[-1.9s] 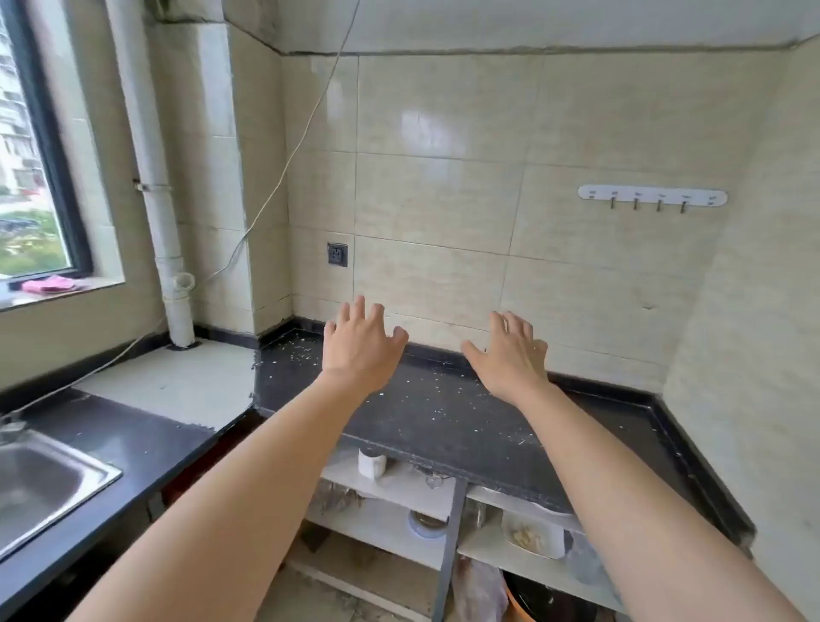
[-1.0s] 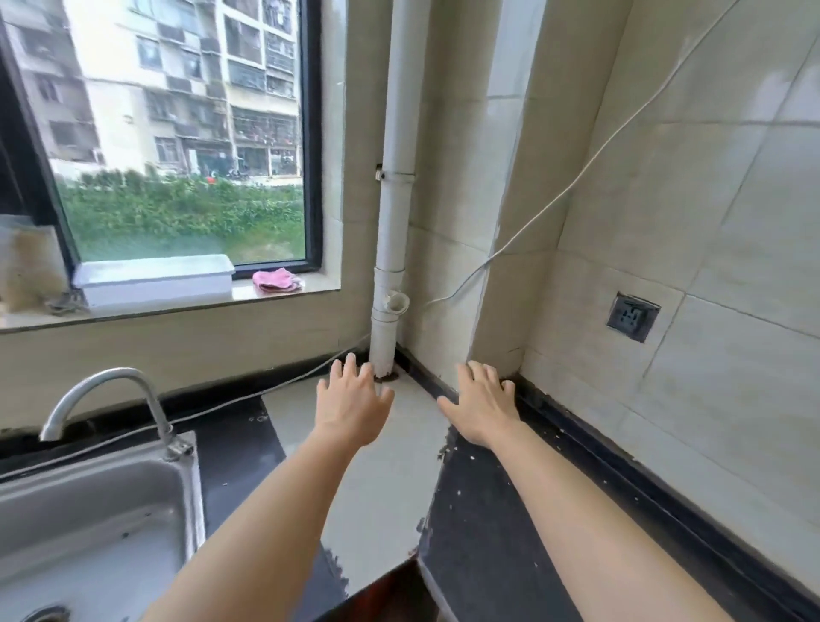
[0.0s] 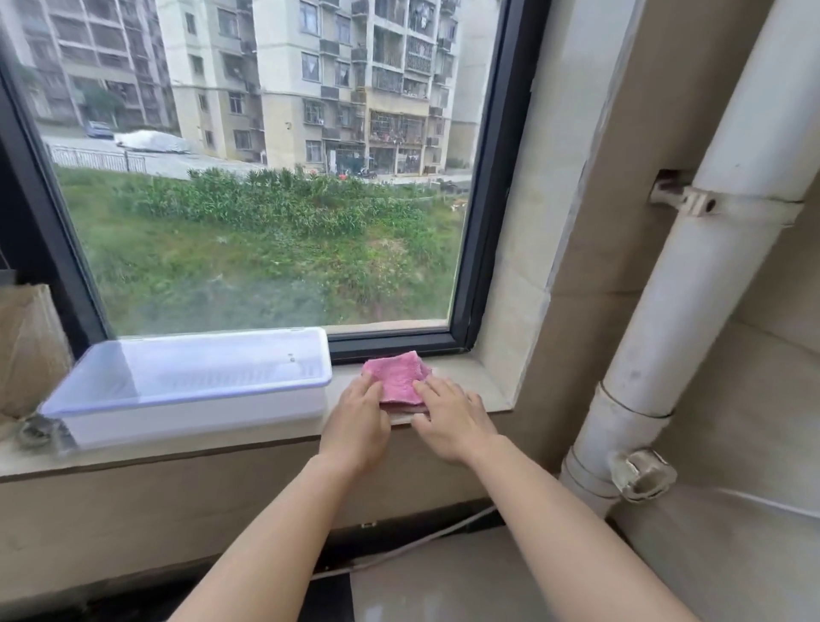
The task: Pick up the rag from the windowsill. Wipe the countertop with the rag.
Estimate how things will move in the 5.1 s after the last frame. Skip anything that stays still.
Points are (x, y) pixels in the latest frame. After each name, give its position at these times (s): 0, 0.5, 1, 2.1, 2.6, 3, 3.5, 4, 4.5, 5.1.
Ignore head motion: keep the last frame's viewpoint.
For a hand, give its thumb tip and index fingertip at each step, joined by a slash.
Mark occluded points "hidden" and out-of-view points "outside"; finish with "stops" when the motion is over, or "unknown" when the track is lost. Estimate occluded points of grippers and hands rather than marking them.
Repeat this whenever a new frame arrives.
pink rag: (397, 380) (520, 527) hidden hidden hidden hidden hidden hidden hidden hidden
left hand: (375, 402)/(377, 371) (499, 449)/(483, 478) unknown
right hand: (414, 411)/(415, 374) (530, 527)/(527, 526) unknown

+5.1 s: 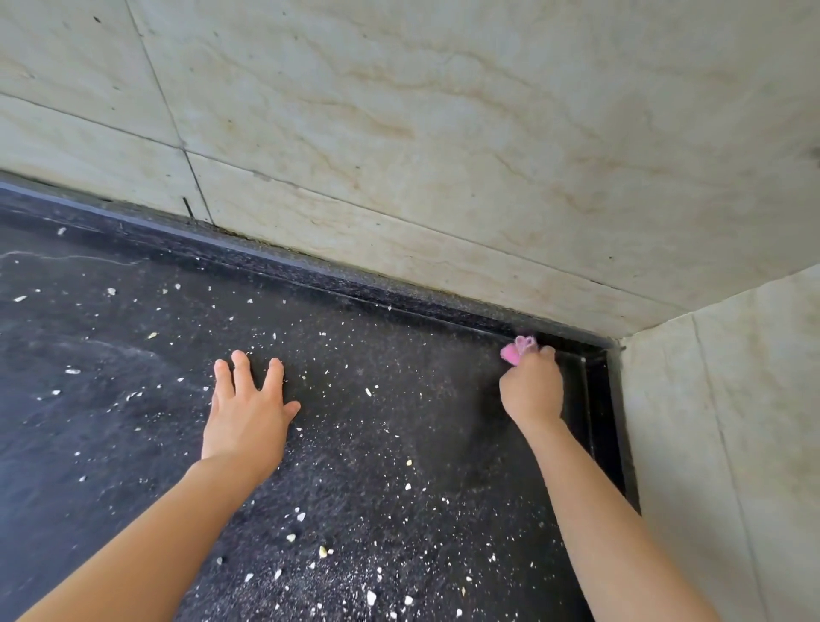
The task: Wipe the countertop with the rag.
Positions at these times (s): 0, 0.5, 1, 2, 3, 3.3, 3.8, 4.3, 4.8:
pink rag: (518, 350) (514, 339) (482, 337) (306, 441) (589, 495) (563, 502) (485, 509) (435, 474) (586, 534)
left hand: (293, 393)/(271, 352) (293, 394)/(273, 352) (279, 396)/(268, 352) (161, 487)/(126, 439) stops
right hand: (518, 370)/(524, 349) (501, 357)/(507, 343) (477, 354)/(487, 341) (307, 430)/(301, 422) (596, 531)/(607, 481) (566, 527)/(562, 509) (506, 529)/(483, 481) (445, 506)/(441, 460) (597, 560)/(586, 518)

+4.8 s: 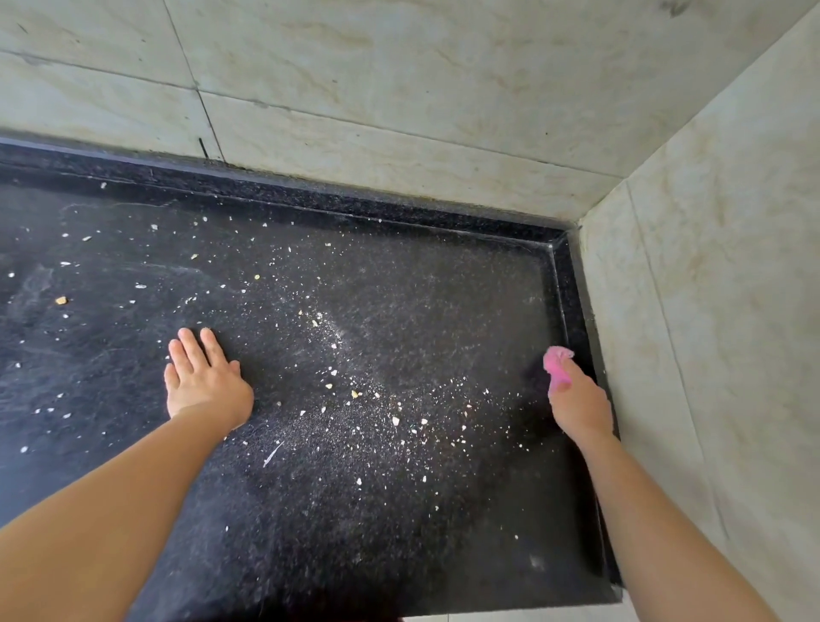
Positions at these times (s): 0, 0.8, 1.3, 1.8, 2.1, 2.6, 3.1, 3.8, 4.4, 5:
pink rag: (557, 365) (560, 374) (566, 414) (529, 430) (460, 420) (478, 480) (548, 539) (399, 482) (274, 469) (365, 397)
left hand: (228, 359)/(196, 329) (287, 403)/(256, 373) (287, 402)/(255, 372) (287, 403)/(257, 371) (286, 403)/(256, 371) (288, 402)/(260, 368) (192, 468)/(178, 420) (184, 470)/(171, 420) stops
right hand: (565, 379)/(558, 357) (574, 392)/(577, 358) (570, 440)/(577, 419) (534, 458)/(533, 421) (472, 437)/(468, 397) (483, 509)/(495, 466) (550, 574)/(549, 553) (403, 488)/(391, 488) (274, 461)/(278, 447) (368, 417)/(376, 388)

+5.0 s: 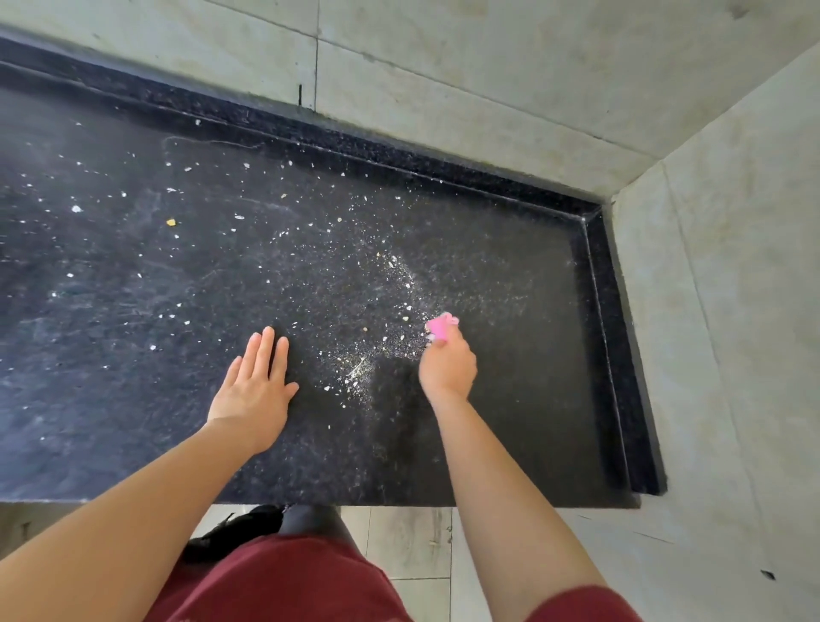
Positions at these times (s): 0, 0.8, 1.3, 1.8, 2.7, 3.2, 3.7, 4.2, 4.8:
pink rag: (439, 328) (398, 288) (475, 338) (302, 342) (456, 440) (262, 414) (168, 381) (300, 354) (408, 305)
left hand: (292, 376)/(277, 334) (291, 375)/(275, 333) (235, 367)/(208, 325) (183, 379)/(164, 331) (184, 378)/(166, 331) (168, 379)/(161, 333) (72, 379)/(49, 328) (72, 377)/(48, 326) (92, 281)/(61, 243)
right hand: (445, 344)/(447, 323) (405, 303)/(407, 282) (475, 330)/(465, 337) (307, 335)/(295, 329) (448, 459)/(454, 444) (265, 409)/(266, 392) (162, 408)/(181, 365) (294, 381)/(314, 343) (399, 325)/(411, 301)

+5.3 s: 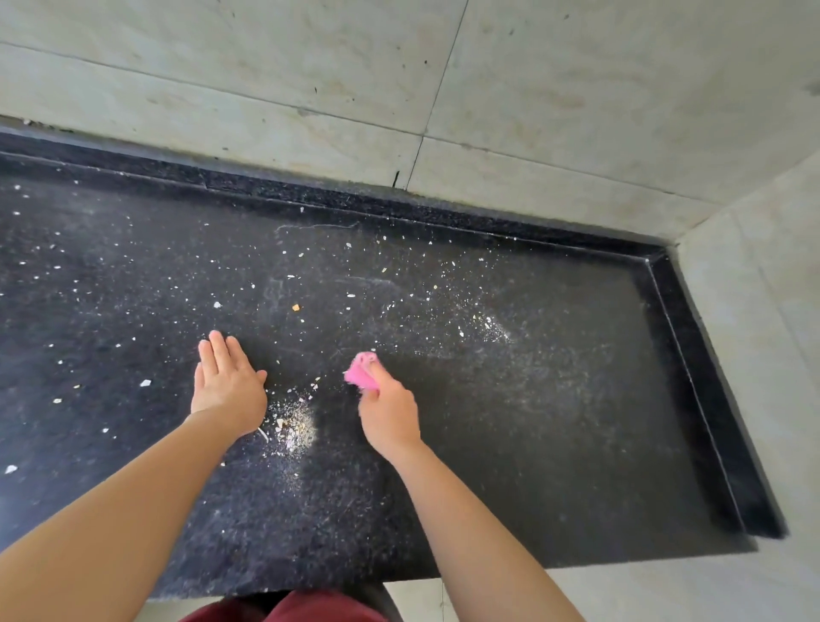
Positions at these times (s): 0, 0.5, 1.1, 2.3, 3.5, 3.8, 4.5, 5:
pink rag: (361, 372) (538, 325) (507, 307) (480, 260) (473, 233) (489, 231) (323, 244) (352, 265)
left hand: (256, 368)/(221, 337) (257, 368)/(221, 340) (255, 367)/(219, 338) (251, 298)/(216, 274) (252, 288)/(217, 266) (251, 285)/(214, 263) stops
right hand: (374, 388)/(362, 354) (536, 345)/(532, 327) (505, 325)/(495, 309) (485, 274)/(485, 257) (473, 249)/(468, 234) (501, 237)/(487, 228) (322, 232)/(306, 249) (364, 279)/(344, 254)

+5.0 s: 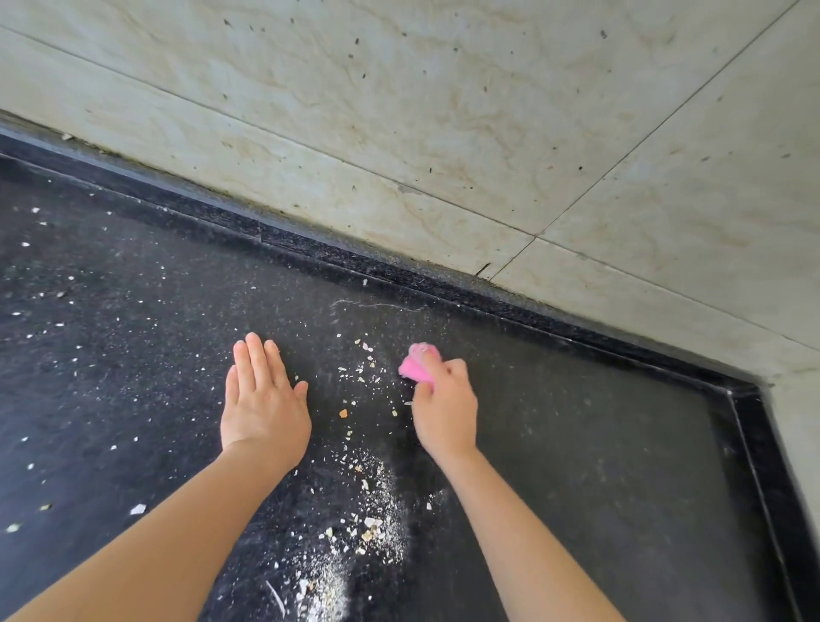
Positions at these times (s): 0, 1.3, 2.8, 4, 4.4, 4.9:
pink rag: (418, 364) (352, 282) hidden (295, 334) (252, 405) (323, 426)
left hand: (298, 374)/(258, 336) (193, 381)/(141, 339) (193, 381)/(137, 337) (109, 437)/(60, 386) (95, 507)/(56, 447) (129, 569)/(57, 510)
right hand: (429, 385)/(410, 348) (372, 284)/(365, 266) (373, 293)/(374, 303) (313, 358)/(300, 318) (244, 384)/(245, 396) (341, 459)/(325, 406)

